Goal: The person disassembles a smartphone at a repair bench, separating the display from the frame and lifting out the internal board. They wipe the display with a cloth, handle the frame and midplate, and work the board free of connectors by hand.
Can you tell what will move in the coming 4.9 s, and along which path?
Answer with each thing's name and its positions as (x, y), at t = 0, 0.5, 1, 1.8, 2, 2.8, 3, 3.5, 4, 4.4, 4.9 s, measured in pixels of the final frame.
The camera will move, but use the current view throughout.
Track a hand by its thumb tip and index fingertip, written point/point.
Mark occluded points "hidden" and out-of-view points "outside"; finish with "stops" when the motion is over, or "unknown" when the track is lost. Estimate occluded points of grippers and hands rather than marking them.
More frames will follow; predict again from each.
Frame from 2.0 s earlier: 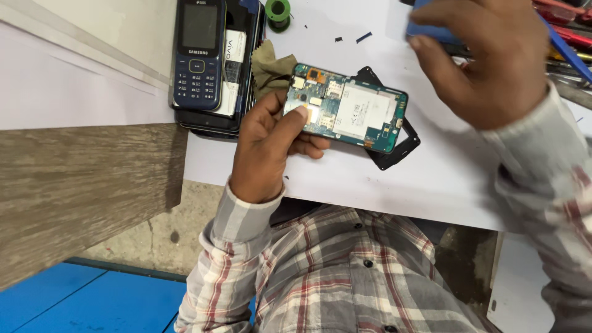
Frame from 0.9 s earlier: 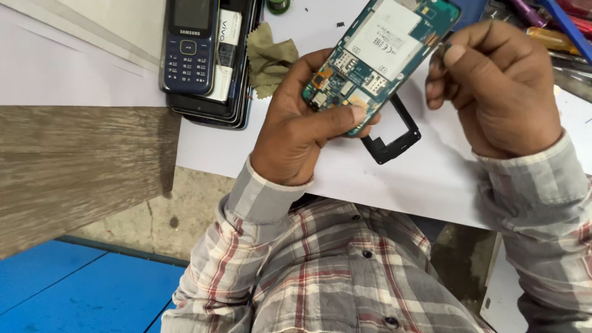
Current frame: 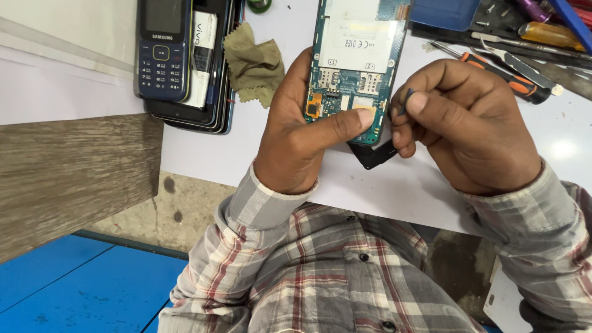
opened smartphone with green circuit board: (355, 57) (347, 49) (358, 130) stops
thin blue volume button strip: (408, 95) (497, 36) (417, 87) (405, 91) (401, 92) (394, 91) stops
left hand: (360, 115)/(348, 64) (335, 102)/(308, 62) (341, 85)/(338, 72) (352, 92)/(345, 58) (353, 92)/(348, 64) (357, 97)/(352, 65) (366, 111)/(351, 64) (369, 113)/(354, 66) (372, 114)/(356, 67) stops
right hand: (422, 97)/(408, 104) (514, 39)/(507, 59) (431, 83)/(425, 93) (423, 88)/(412, 93) (416, 92)/(406, 99) (411, 90)/(400, 95) (410, 90)/(402, 94) (407, 91)/(397, 101) (411, 90)/(400, 100) (410, 90)/(401, 101) (407, 94)/(398, 100)

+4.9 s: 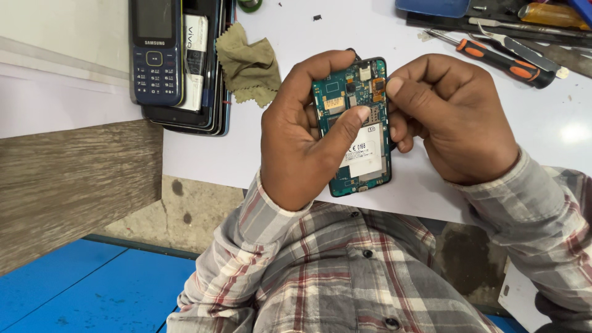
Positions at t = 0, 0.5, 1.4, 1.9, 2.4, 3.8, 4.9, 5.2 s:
opened smartphone with green circuit board: (353, 127) (345, 113) (332, 117) (317, 131) (310, 111) (338, 42) stops
thin blue volume button strip: (387, 87) (369, 66) (290, 87) (272, 106) (263, 91) (292, 74) (294, 83) (296, 84)
tiny dark power button piece: (316, 18) (316, 18) (316, 18) hidden hidden (375, 83) stops
left hand: (364, 110)/(346, 65) (342, 93)/(317, 52) (301, 121)/(300, 78) (287, 136)/(291, 110) (275, 117)/(282, 93) (334, 82)/(310, 63) (338, 89)/(310, 74) (340, 91)/(311, 76)
right hand: (400, 86)/(392, 92) (406, 83)/(379, 98) (381, 80)/(369, 76) unknown

